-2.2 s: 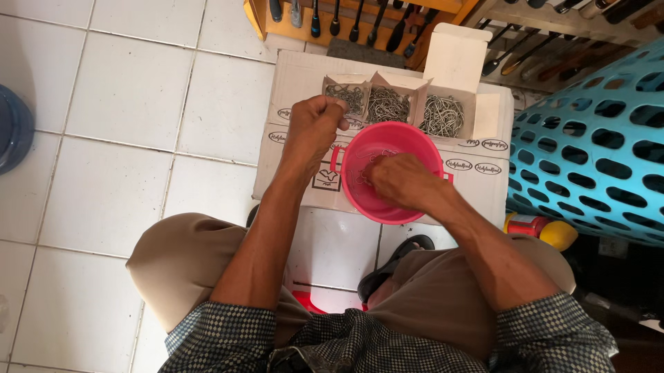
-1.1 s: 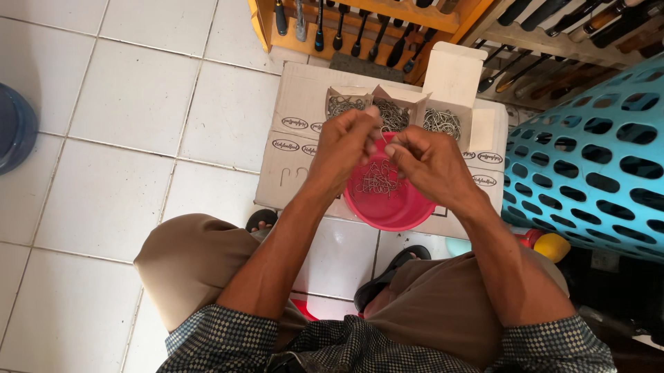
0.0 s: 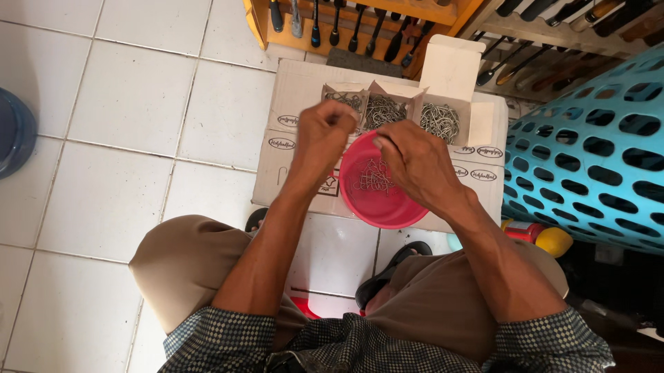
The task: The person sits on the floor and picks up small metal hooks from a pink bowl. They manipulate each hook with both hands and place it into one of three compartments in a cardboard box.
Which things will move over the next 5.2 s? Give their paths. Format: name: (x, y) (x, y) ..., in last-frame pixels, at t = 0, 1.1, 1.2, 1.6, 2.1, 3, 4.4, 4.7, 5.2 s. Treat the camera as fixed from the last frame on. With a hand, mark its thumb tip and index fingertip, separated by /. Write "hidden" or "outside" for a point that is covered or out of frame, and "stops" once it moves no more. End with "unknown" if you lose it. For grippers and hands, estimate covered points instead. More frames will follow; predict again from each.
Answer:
small silver fishing hook: hidden hidden hidden hidden (385, 149) (386, 152) (403, 163) (402, 166) (364, 163)
small silver fishing hook: hidden hidden hidden (384, 154) (393, 155) (397, 156) (415, 172) (414, 172) (400, 160)
left hand: (356, 115)/(361, 116) (328, 99)/(331, 98) (332, 99)/(335, 100) (335, 105)/(342, 113) (389, 150)/(392, 149) (389, 148)/(387, 142) (397, 163)/(407, 159) (401, 170)/(409, 165) (361, 124)/(392, 132)
right hand: (379, 136)/(374, 139) (372, 175)/(379, 178) (379, 173)/(379, 176) (392, 155)/(385, 162) (392, 160)/(388, 169) (395, 171)/(393, 157) (429, 170)/(413, 171) (426, 171)/(414, 172) (409, 163)/(407, 155)

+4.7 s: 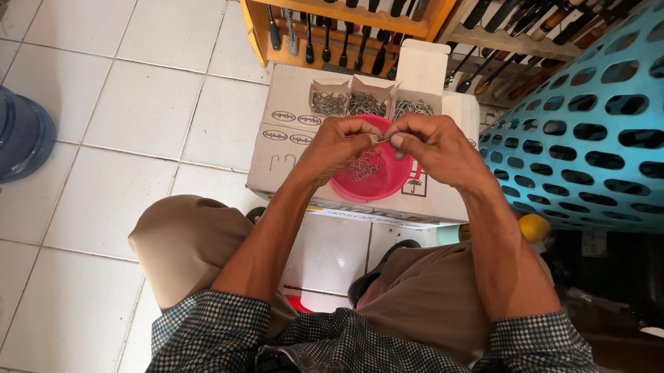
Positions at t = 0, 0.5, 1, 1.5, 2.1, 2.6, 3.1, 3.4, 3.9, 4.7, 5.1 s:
small silver fishing hook: (376, 138) (345, 140) (340, 133) hidden hidden hidden hidden hidden hidden hidden (326, 129)
small silver fishing hook: (384, 139) (372, 131) (342, 132) hidden hidden hidden hidden hidden hidden hidden hidden
left hand: (374, 141)/(382, 137) (340, 103)/(368, 114) (316, 100)/(349, 105) (321, 113)/(324, 108) (330, 94)/(326, 96) (324, 105)/(324, 109) (328, 117)/(332, 124) (329, 124)/(333, 131) (331, 129)/(336, 136) (336, 105)/(346, 123) (312, 83)/(343, 109)
right hand: (395, 138)/(385, 139) (381, 133)/(379, 127) (349, 132)/(348, 129) (366, 120)/(365, 111) (393, 114)/(392, 107) (373, 170)/(364, 169) (342, 172)/(344, 168) (342, 173)/(346, 168) (342, 168)/(346, 171) (355, 136)/(353, 143) (348, 127)/(347, 134)

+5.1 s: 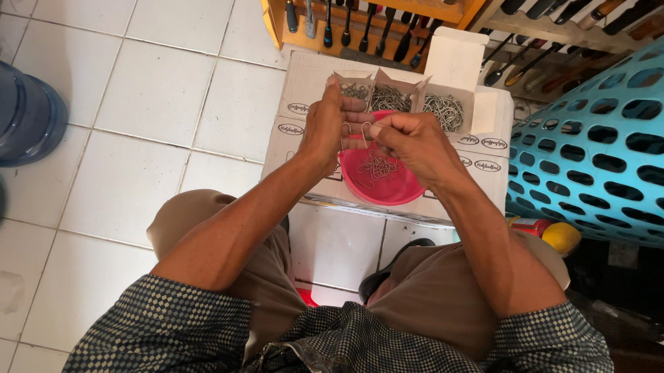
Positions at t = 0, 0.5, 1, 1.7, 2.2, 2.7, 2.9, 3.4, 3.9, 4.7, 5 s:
small silver fishing hook: (345, 130) (352, 134) (373, 120) hidden hidden hidden hidden (367, 116) hidden hidden hidden
small silver fishing hook: (365, 132) (357, 136) (378, 116) hidden hidden hidden hidden hidden hidden hidden hidden
small silver fishing hook: hidden hidden hidden hidden hidden (378, 147) (381, 149) (383, 123) (386, 127) (386, 124) (388, 117)
left hand: (332, 80)/(364, 107) (332, 81)/(370, 108) (373, 113)/(373, 117) (327, 91)/(333, 94) (339, 90)/(340, 91) (348, 96)/(357, 88) (350, 100)/(362, 96) (373, 96)/(378, 106) (387, 120)/(389, 133) (387, 106)/(386, 129) (380, 123)/(384, 124)
right hand: (370, 130)/(369, 138) (362, 133)/(357, 139) (379, 116)/(374, 123) (384, 147)/(389, 154) (380, 158)/(375, 156) (391, 148)/(402, 159) (394, 149)/(400, 162) (392, 133)/(387, 135) (397, 124)/(392, 127) (395, 126)/(390, 133) (399, 114)/(395, 117)

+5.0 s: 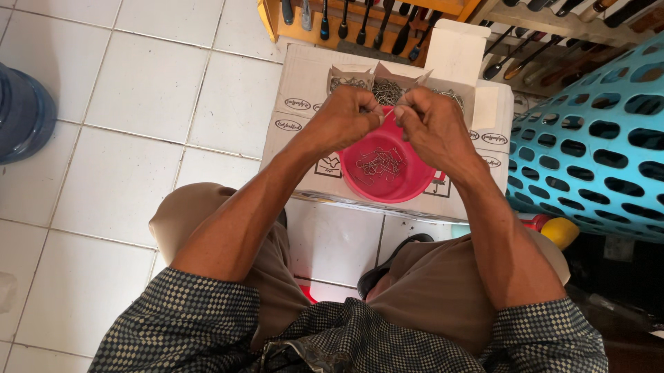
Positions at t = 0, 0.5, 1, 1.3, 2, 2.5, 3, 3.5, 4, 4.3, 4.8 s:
left hand: (380, 119)/(385, 120) (332, 88)/(336, 98) (348, 98)/(354, 109) (354, 97)/(355, 114) (380, 131)/(380, 136) (374, 91)/(382, 112) (381, 103)/(386, 117) (335, 92)/(345, 97) (331, 89)/(334, 99) (338, 98)/(343, 104) (344, 100)/(352, 106)
right hand: (400, 110)/(396, 113) (379, 145)/(387, 161) (373, 158)/(367, 160) (375, 154)/(371, 161) (386, 127)/(383, 135) (388, 123)/(389, 128) (382, 130)/(385, 135) (394, 123)/(395, 129) (383, 149)/(381, 155) (364, 165)/(369, 163) (364, 157)/(366, 162)

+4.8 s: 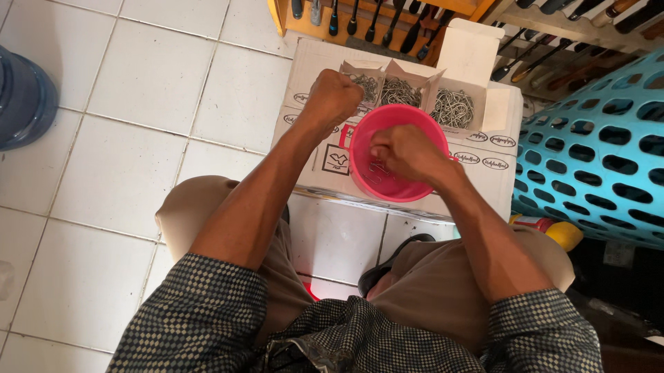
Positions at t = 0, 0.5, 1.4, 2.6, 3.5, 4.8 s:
small silver fishing hook: hidden (395, 112) (383, 131) hidden hidden hidden
left hand: (354, 96)/(362, 102) (386, 114)/(390, 117) (389, 77)/(398, 121) (342, 87)/(347, 86) (348, 78)/(349, 86) (366, 93)/(382, 88)
right hand: (373, 154)/(374, 159) (398, 108)/(397, 109) (383, 119)/(384, 118) (389, 161)/(387, 159) (401, 156)/(380, 162) (395, 139)/(405, 152)

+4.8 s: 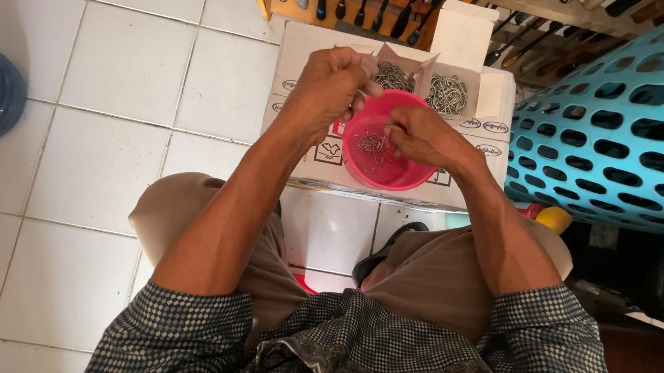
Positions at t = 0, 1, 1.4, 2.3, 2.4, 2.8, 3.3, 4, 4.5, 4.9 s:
small silver fishing hook: hidden hidden hidden (379, 94) (379, 93) (397, 77) hidden hidden hidden hidden
small silver fishing hook: (385, 137) (414, 102) (404, 111) (383, 93) (383, 94) (403, 79) hidden hidden hidden hidden
small silver fishing hook: hidden hidden hidden hidden hidden hidden hidden hidden (388, 132) (404, 108)
left hand: (361, 81)/(377, 76) (407, 103)/(409, 116) (397, 102)/(398, 114) (356, 67)/(393, 69) (356, 65)/(391, 70) (394, 71)/(394, 72) (347, 65)/(350, 66) (333, 73)/(338, 73) (350, 67)/(352, 78) (393, 108)/(391, 115)
right hand: (390, 129)/(400, 142) (424, 98)/(422, 94) (407, 112)/(406, 107) (386, 101)/(391, 108) (387, 101)/(392, 109) (408, 85)/(407, 90) (385, 133)/(382, 133) (376, 152)/(385, 156) (396, 136)/(387, 140) (407, 111)/(403, 111)

